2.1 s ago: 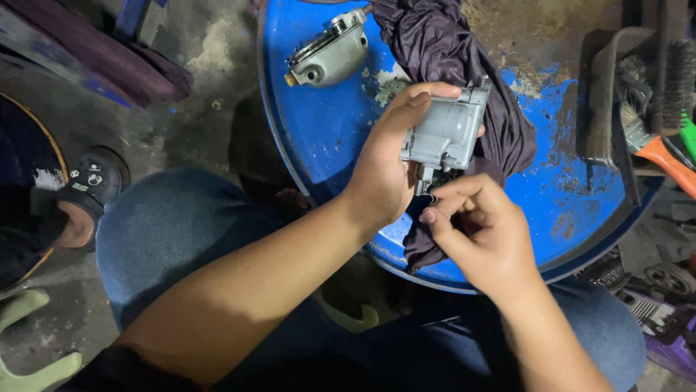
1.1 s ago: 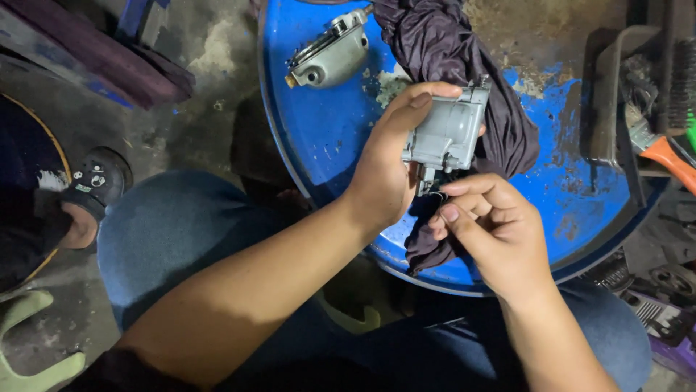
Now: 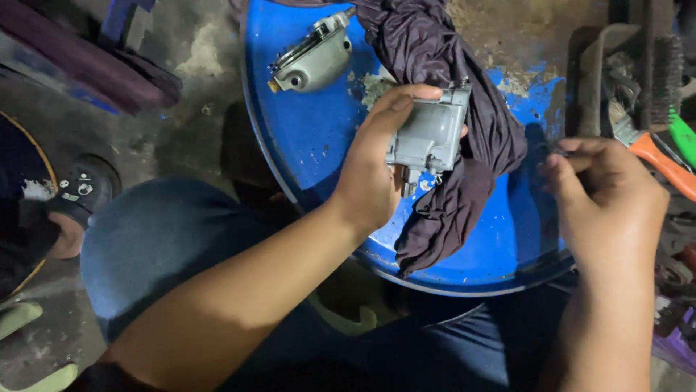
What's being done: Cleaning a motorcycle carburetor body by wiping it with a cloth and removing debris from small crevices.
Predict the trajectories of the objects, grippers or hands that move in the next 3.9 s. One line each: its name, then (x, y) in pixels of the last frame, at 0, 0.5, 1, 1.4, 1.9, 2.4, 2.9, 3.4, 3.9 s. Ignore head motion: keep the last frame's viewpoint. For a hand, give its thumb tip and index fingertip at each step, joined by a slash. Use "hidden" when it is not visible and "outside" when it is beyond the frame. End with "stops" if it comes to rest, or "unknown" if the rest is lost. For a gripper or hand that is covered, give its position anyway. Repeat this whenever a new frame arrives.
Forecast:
gray metal carburetor body: (428, 132) (432, 135) (430, 135) (430, 134) (431, 134) (432, 134) (437, 139) stops
left hand: (406, 99)/(436, 94) (411, 102)/(443, 97) (409, 100)/(441, 96) (409, 100)/(440, 96) (409, 100)/(439, 96) (404, 97)/(439, 97) (413, 101)/(450, 103) (419, 108)/(452, 108) (418, 108)/(452, 107)
right hand: (558, 156)/(563, 154) (571, 154)/(578, 143) (611, 168)/(630, 153) (630, 176)/(633, 167) (629, 183)/(636, 166) (449, 217)/(460, 196) (426, 221)/(440, 206) (419, 219)/(432, 209) (426, 218)/(437, 206)

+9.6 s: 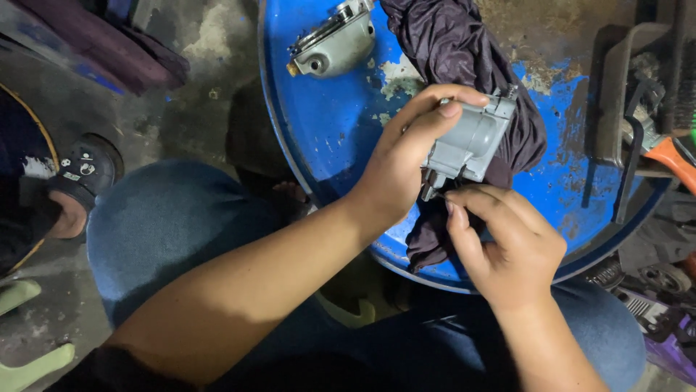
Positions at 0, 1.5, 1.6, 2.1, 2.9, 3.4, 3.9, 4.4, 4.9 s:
gray metal carburetor body: (469, 139) (461, 132) (465, 135) (465, 139) (465, 135) (461, 133) (454, 126) (471, 143) (474, 146)
left hand: (454, 105)/(485, 105) (444, 94)/(478, 92) (448, 99)/(482, 99) (448, 102)/(480, 105) (448, 97)/(482, 99) (445, 96)/(478, 98) (428, 82)/(471, 95) (453, 105)/(489, 110) (460, 108)/(493, 114)

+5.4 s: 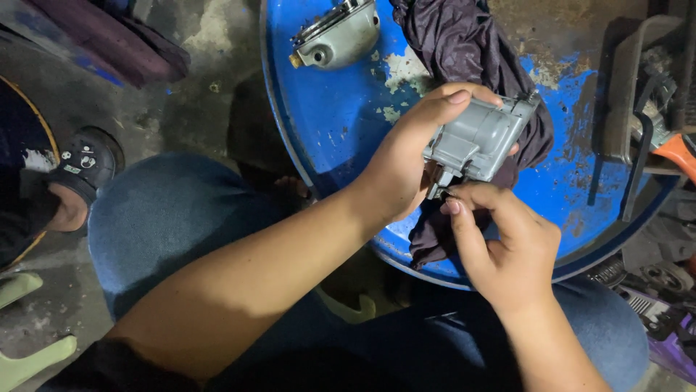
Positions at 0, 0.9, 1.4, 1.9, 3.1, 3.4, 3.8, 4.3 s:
right hand: (458, 201)/(457, 198) (450, 206)/(467, 198) (450, 208)/(473, 184) (452, 204)/(458, 202) (453, 205)/(463, 205) (457, 208)/(460, 203) (464, 208)/(463, 209) (464, 209)/(458, 215)

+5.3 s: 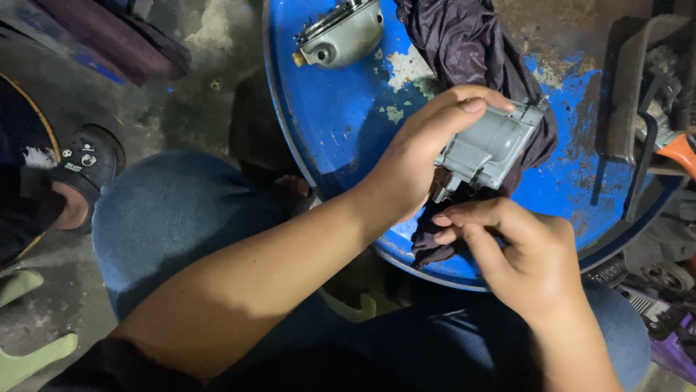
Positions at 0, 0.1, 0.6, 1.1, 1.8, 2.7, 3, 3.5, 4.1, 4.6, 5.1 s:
left hand: (475, 106)/(508, 115) (476, 104)/(509, 114) (468, 98)/(500, 103) (476, 92)/(507, 98) (468, 90)/(498, 96) (469, 92)/(497, 102) (471, 92)/(501, 105) (476, 100)/(511, 111) (478, 105)/(510, 117) (479, 108)/(513, 119) (479, 103)/(510, 113)
right hand: (463, 218)/(450, 221) (466, 217)/(460, 221) (543, 191)/(565, 174) (679, 177)/(690, 184) (670, 183)/(672, 189) (561, 192)/(550, 191) (463, 209)/(461, 203) (451, 211)/(451, 208) (457, 211)/(455, 207) stops

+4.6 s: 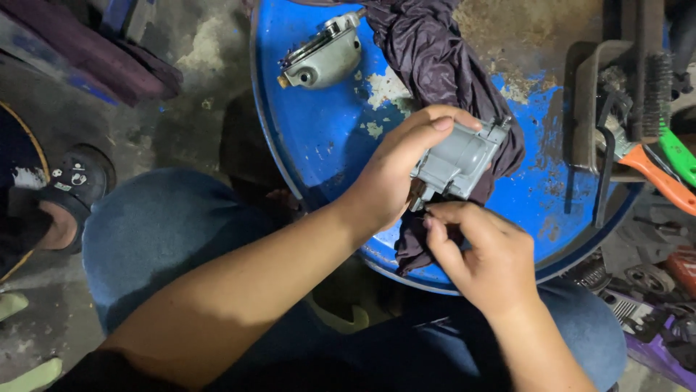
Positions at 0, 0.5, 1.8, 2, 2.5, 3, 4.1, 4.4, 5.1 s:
gray metal carburetor body: (458, 158) (458, 154) (430, 129) (431, 131) stops
thin metal wire: (425, 209) (426, 207) (451, 200) (455, 199) (487, 184) (480, 178) hidden hidden hidden
left hand: (445, 123)/(477, 132) (444, 119)/(474, 127) (405, 95)/(436, 96) (405, 95)/(440, 98) (408, 96)/(446, 100) stops
right hand: (434, 220)/(432, 215) (437, 218)/(434, 213) (461, 216)/(460, 206) (468, 210)/(467, 205) (501, 199)/(494, 191) (489, 185)/(486, 185) (448, 209)/(449, 201) (445, 213)/(445, 205) (452, 208)/(453, 200)

